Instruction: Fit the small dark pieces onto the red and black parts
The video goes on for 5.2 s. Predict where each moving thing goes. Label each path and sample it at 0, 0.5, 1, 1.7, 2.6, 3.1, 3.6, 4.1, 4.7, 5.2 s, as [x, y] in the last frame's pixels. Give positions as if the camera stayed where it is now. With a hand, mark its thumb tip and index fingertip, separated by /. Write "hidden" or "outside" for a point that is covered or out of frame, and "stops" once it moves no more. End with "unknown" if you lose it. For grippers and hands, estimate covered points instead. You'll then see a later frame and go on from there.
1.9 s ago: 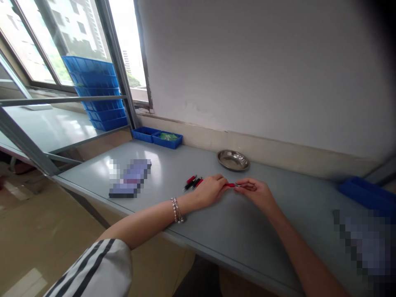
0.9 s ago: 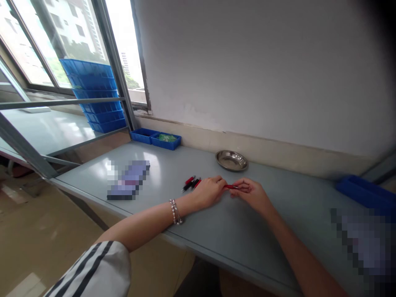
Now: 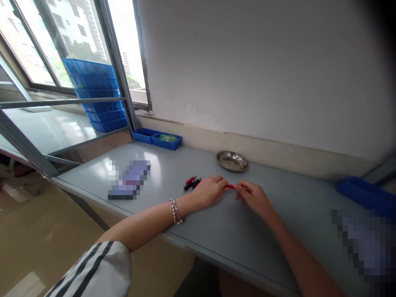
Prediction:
red plastic part with metal tip: [229, 186] [229, 185] [226, 182] hidden hidden hidden hidden [189, 177] stops
red plastic part with metal tip: [198, 184] [198, 184] [198, 184] [198, 184] hidden hidden hidden hidden [227, 188] [227, 190]
left hand: [228, 189]/[226, 188] [228, 189]/[226, 187] [223, 182]/[219, 182] [190, 178]/[188, 175] [200, 182]/[198, 181] [200, 183]/[199, 182] [202, 185]/[204, 182] [206, 188]/[210, 183] [224, 194]/[230, 189] [228, 194]/[227, 190]
right hand: [234, 186]/[235, 191] [234, 187]/[235, 191] [235, 185]/[234, 186] [235, 190]/[231, 189] [242, 191]/[235, 188] [242, 194]/[235, 191] [242, 196]/[234, 192] [239, 189]/[238, 184] [233, 188]/[233, 186] [230, 192]/[231, 189]

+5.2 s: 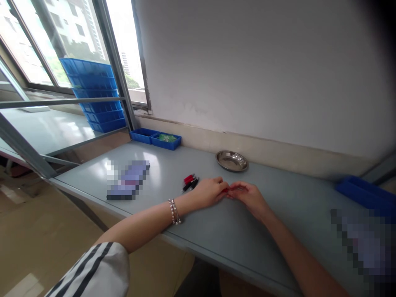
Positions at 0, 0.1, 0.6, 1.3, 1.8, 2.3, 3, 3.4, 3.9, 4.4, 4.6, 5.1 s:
right hand: [229, 192]/[231, 189] [229, 193]/[230, 190] [229, 191]/[228, 191] [229, 191]/[230, 190] [230, 190]/[232, 189] [231, 187]/[231, 194] [231, 188]/[230, 190] [232, 187]/[237, 199] [233, 187]/[232, 192] [232, 188]/[233, 195] [233, 188]/[231, 193] [233, 187]/[231, 192]

